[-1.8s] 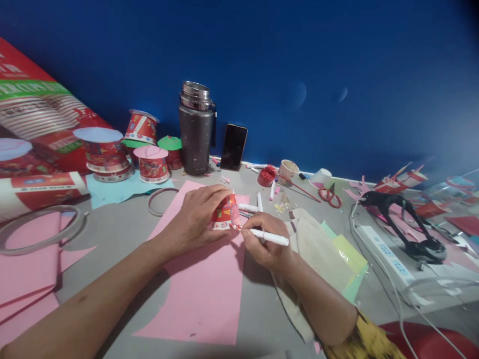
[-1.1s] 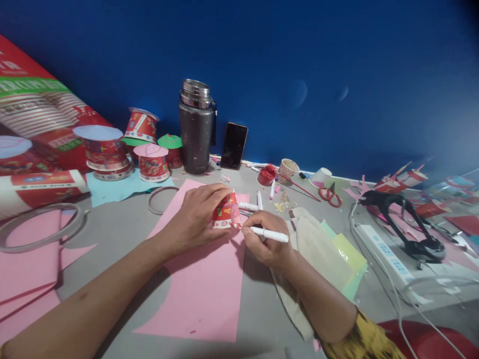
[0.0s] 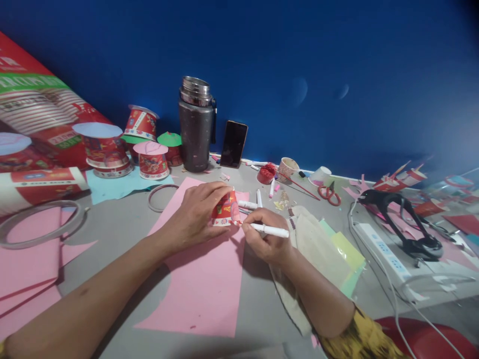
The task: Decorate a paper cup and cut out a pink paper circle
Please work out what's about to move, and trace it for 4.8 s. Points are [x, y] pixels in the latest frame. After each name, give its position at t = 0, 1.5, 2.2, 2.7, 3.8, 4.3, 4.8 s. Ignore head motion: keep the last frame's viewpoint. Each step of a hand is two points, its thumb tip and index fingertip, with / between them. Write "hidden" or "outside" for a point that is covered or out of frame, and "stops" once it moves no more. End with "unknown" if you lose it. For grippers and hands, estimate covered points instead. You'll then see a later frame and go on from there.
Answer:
red patterned paper cup: [225, 208] [227, 206] [232, 203] [235, 205] [220, 197] [216, 192] [204, 182]
white marker with red tip: [266, 229] [255, 208] [257, 202] [258, 205] [264, 213] [254, 222] [234, 234]
left hand: [235, 225]/[235, 192] [229, 221]/[233, 182] [228, 222]/[225, 176] [230, 222]/[231, 185] [223, 210]/[223, 177] [217, 205]/[215, 170] [199, 173]/[209, 176]
right hand: [246, 224]/[244, 231] [231, 231]/[242, 190] [235, 229]/[246, 185] [239, 230]/[247, 186] [252, 207]/[249, 193] [243, 216]/[238, 204] [240, 226]/[226, 216]

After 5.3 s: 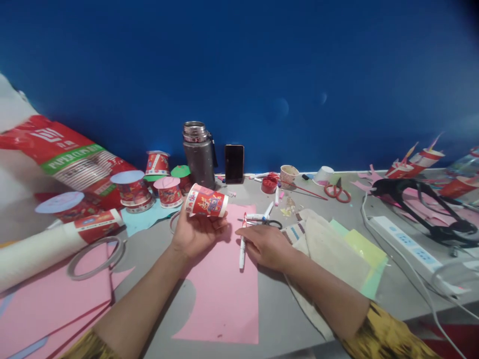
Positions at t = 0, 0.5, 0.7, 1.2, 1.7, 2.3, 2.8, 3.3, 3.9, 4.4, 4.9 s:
red patterned paper cup: [207, 202] [207, 204] [211, 204] [212, 203] [217, 205] [219, 226] [215, 258] [237, 214] [242, 207] [240, 210] [211, 203]
white marker with red tip: [242, 248] [248, 246] [249, 246] [246, 235] [271, 217] [293, 201] stops
left hand: [192, 198]/[214, 205] [193, 200]/[215, 207] [195, 201]/[215, 206] [199, 199]/[215, 203] [204, 195]/[221, 200] [219, 214]/[232, 225] [230, 229]/[239, 238] [215, 200]/[221, 204] [244, 229]/[222, 195] [240, 219]/[236, 208] [205, 197]/[203, 200]
right hand: [245, 242]/[236, 238] [252, 240]/[245, 239] [250, 239]/[245, 239] [253, 231]/[239, 223] [294, 203]/[290, 206] [249, 235]/[242, 184] [237, 284]/[224, 211] [240, 239]/[242, 195] [254, 201]/[239, 214] [240, 220]/[245, 202] [264, 220]/[269, 221]

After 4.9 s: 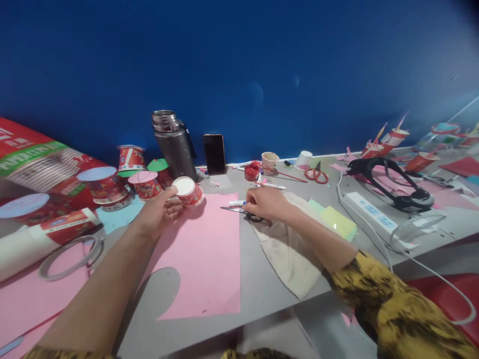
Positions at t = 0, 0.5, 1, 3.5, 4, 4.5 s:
red patterned paper cup: [188, 192] [150, 210] [118, 239] [114, 238] stops
pink paper sheet with round cutout: [201, 253] [201, 253] [201, 253] [201, 253] [198, 286] [213, 302]
left hand: [183, 188]/[182, 191] [147, 201]/[144, 204] [114, 228]/[106, 228] outside/[274, 340] [193, 233]/[187, 239] [177, 296]/[150, 263]
right hand: [244, 206]/[250, 206] [250, 213]/[253, 216] [256, 217]/[253, 217] [256, 215]/[256, 212] stops

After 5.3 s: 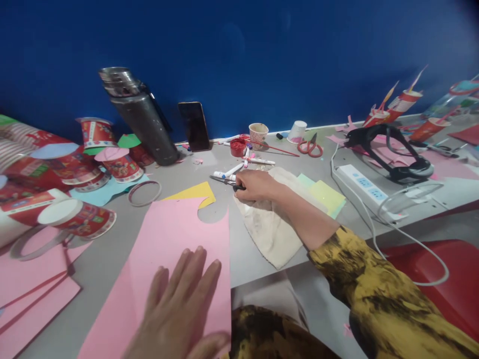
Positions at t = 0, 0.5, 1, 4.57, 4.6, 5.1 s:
pink paper sheet with round cutout: [176, 274] [173, 276] [182, 258] [203, 254] stops
large thin tape ring: [40, 241] [40, 241] [40, 241] [119, 222] [113, 225] [7, 271]
white marker with blue end: [224, 177] [224, 177] [224, 177] [223, 175] [223, 176] [253, 141]
left hand: [217, 331]/[216, 268] [172, 327]/[167, 266] [208, 299]/[187, 247] [86, 221]/[101, 233] unknown
right hand: [238, 194]/[238, 188] [237, 194]/[239, 188] [237, 195]/[238, 188] [219, 179]/[216, 182] [219, 179]/[216, 182] [249, 140]/[248, 144]

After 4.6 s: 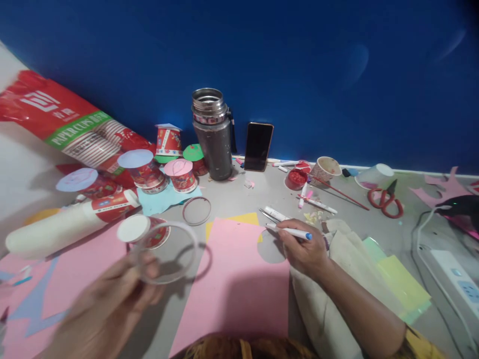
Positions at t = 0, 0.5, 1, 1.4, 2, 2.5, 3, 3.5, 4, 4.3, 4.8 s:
large thin tape ring: [174, 252] [85, 262] stops
small thin ring: [197, 210] [197, 210] [197, 210] [203, 215] [239, 240] [239, 238] stops
white marker with blue end: [290, 231] [344, 204] [317, 210] [314, 209] [310, 212] stops
right hand: [283, 229]/[278, 229] [336, 199]/[325, 193] [309, 207]/[301, 204] [305, 208]/[298, 205] [300, 211]/[292, 208] [298, 212]/[292, 208] stops

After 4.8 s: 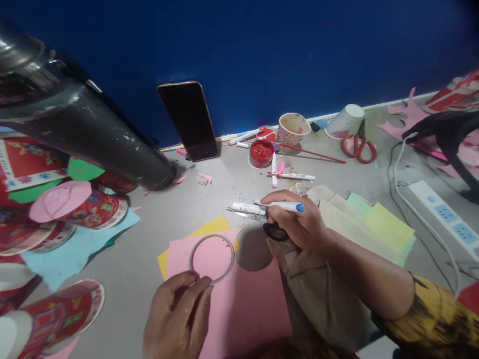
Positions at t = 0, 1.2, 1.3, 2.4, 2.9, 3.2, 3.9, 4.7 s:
white marker with blue end: [281, 205] [284, 207] [284, 204] [208, 251] [215, 261] [209, 244] [206, 273] [278, 233]
left hand: [202, 287]/[208, 279] [204, 288]/[207, 279] [202, 289]/[207, 282] [191, 297]/[204, 294] stops
right hand: [271, 208]/[262, 206] [270, 206]/[264, 208] [272, 204]/[267, 203] [194, 259]/[203, 256] [204, 262]/[210, 262] [201, 256]/[213, 250] [199, 272]/[206, 266] [272, 237]/[267, 235]

